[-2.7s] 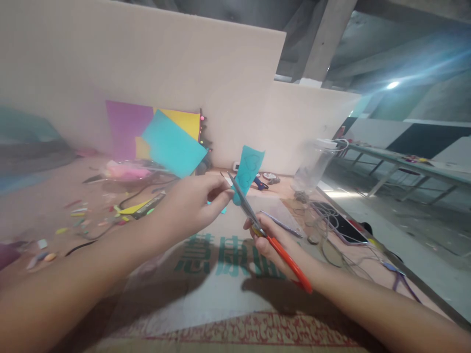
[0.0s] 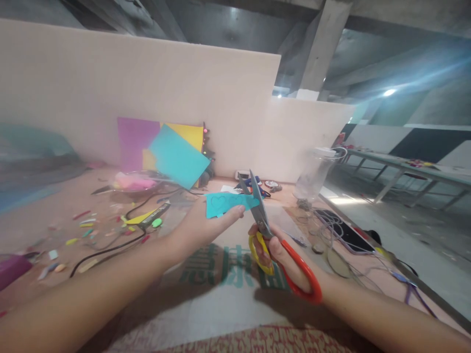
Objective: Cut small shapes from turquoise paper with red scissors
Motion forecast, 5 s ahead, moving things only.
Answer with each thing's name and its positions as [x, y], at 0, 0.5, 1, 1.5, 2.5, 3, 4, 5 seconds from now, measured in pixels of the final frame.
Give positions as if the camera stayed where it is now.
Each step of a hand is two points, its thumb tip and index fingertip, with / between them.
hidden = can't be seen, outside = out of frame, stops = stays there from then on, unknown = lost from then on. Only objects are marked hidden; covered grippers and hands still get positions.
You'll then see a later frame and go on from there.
turquoise paper strip with drawn hearts: [229, 204] [228, 199] [228, 194] [228, 189] [231, 181] [238, 179] [248, 180] [255, 180]
left hand: [244, 206]/[240, 216] [243, 205]/[235, 216] [241, 201]/[237, 212] [240, 197]/[235, 211] [235, 191]/[222, 207] [244, 204]/[241, 212] [245, 210]/[238, 222] [243, 205]/[231, 218]
right hand: [270, 236]/[253, 242] [267, 238]/[255, 240] [265, 240]/[251, 238] [264, 241]/[251, 239] [262, 248]/[251, 242] [262, 250]/[251, 242] [264, 249]/[250, 242] [266, 252]/[249, 242]

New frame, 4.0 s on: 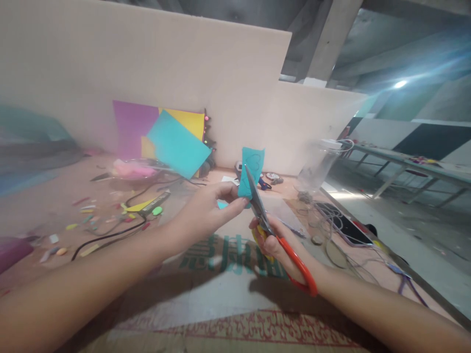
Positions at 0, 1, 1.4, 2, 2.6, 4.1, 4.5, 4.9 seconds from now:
turquoise paper strip with drawn hearts: [252, 170] [259, 169] [257, 170] [253, 169] [259, 170] [270, 179] [270, 186] [271, 191]
left hand: [247, 199]/[240, 211] [245, 194]/[233, 207] [243, 197]/[234, 209] [245, 198]/[233, 210] [245, 195]/[234, 207] [243, 193]/[234, 202] [241, 190]/[233, 200] [242, 189]/[235, 199]

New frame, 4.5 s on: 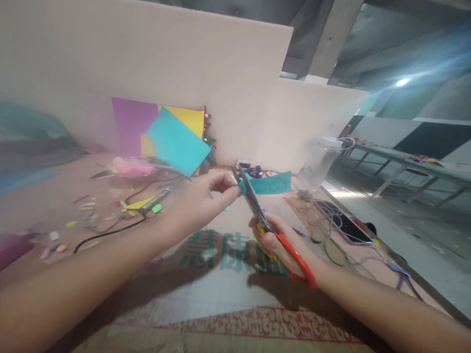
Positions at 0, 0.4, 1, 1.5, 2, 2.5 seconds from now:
turquoise paper strip with drawn hearts: [269, 183] [270, 188] [271, 197] [266, 204] [272, 204] [273, 207]

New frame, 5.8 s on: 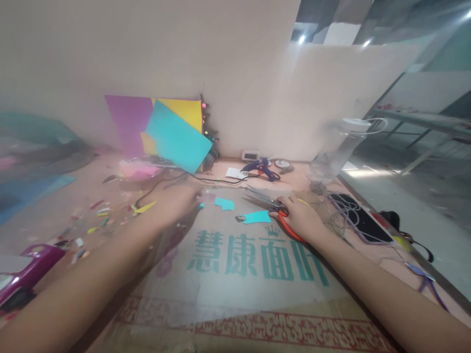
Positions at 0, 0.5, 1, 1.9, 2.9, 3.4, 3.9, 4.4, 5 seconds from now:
red-handled scissors: [275, 206] [276, 206] [295, 194] [267, 223] [260, 250] stops
turquoise paper strip with drawn hearts: [257, 217] [257, 217] [255, 218] [240, 217] [231, 209] [232, 213] stops
left hand: [204, 200]/[203, 201] [248, 220]/[249, 217] [234, 217]/[244, 211] [231, 224]/[230, 231] [225, 221]/[232, 213] [231, 229]/[237, 217] [232, 231]/[236, 219] [230, 231]/[230, 231] [231, 231]/[233, 225]
right hand: [272, 212]/[278, 203] [272, 212]/[278, 202] [281, 202]/[281, 194] [252, 235]/[255, 224] [253, 272]/[247, 250] [254, 276]/[247, 251] stops

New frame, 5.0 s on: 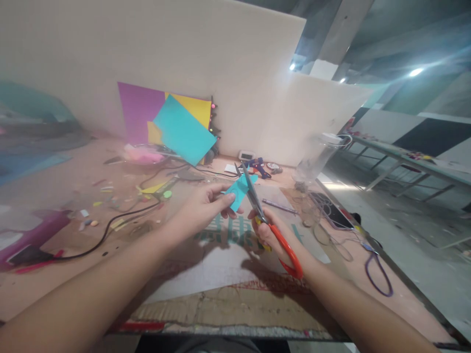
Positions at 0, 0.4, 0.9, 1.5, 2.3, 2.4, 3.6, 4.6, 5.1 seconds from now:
left hand: [242, 196]/[240, 198] [237, 189]/[233, 200] [241, 194]/[230, 207] [245, 197]/[236, 207] [245, 198]/[235, 208] [244, 198]/[235, 210] [239, 195]/[232, 205] [234, 190]/[230, 198] [231, 188]/[227, 197]

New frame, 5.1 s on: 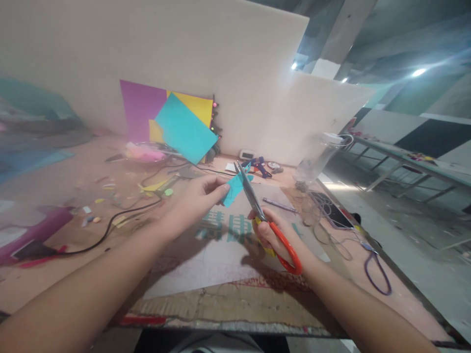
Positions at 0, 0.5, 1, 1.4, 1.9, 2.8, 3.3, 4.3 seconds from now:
turquoise paper strip with drawn hearts: [234, 188] [230, 186] [228, 183] [227, 181] [227, 177] [229, 187] [228, 186] [228, 179]
left hand: [233, 187]/[228, 195] [228, 181]/[227, 190] [226, 179]/[226, 183] [226, 177]/[224, 182] [242, 191]/[235, 188] [237, 195]/[237, 200] [237, 194]/[238, 195] [236, 189]/[234, 190]
right hand: [257, 222]/[250, 223] [256, 224]/[250, 223] [254, 225]/[249, 223] [254, 225]/[249, 224] [258, 224]/[248, 223] [263, 233]/[246, 225] [261, 231]/[247, 224] [258, 228]/[249, 227]

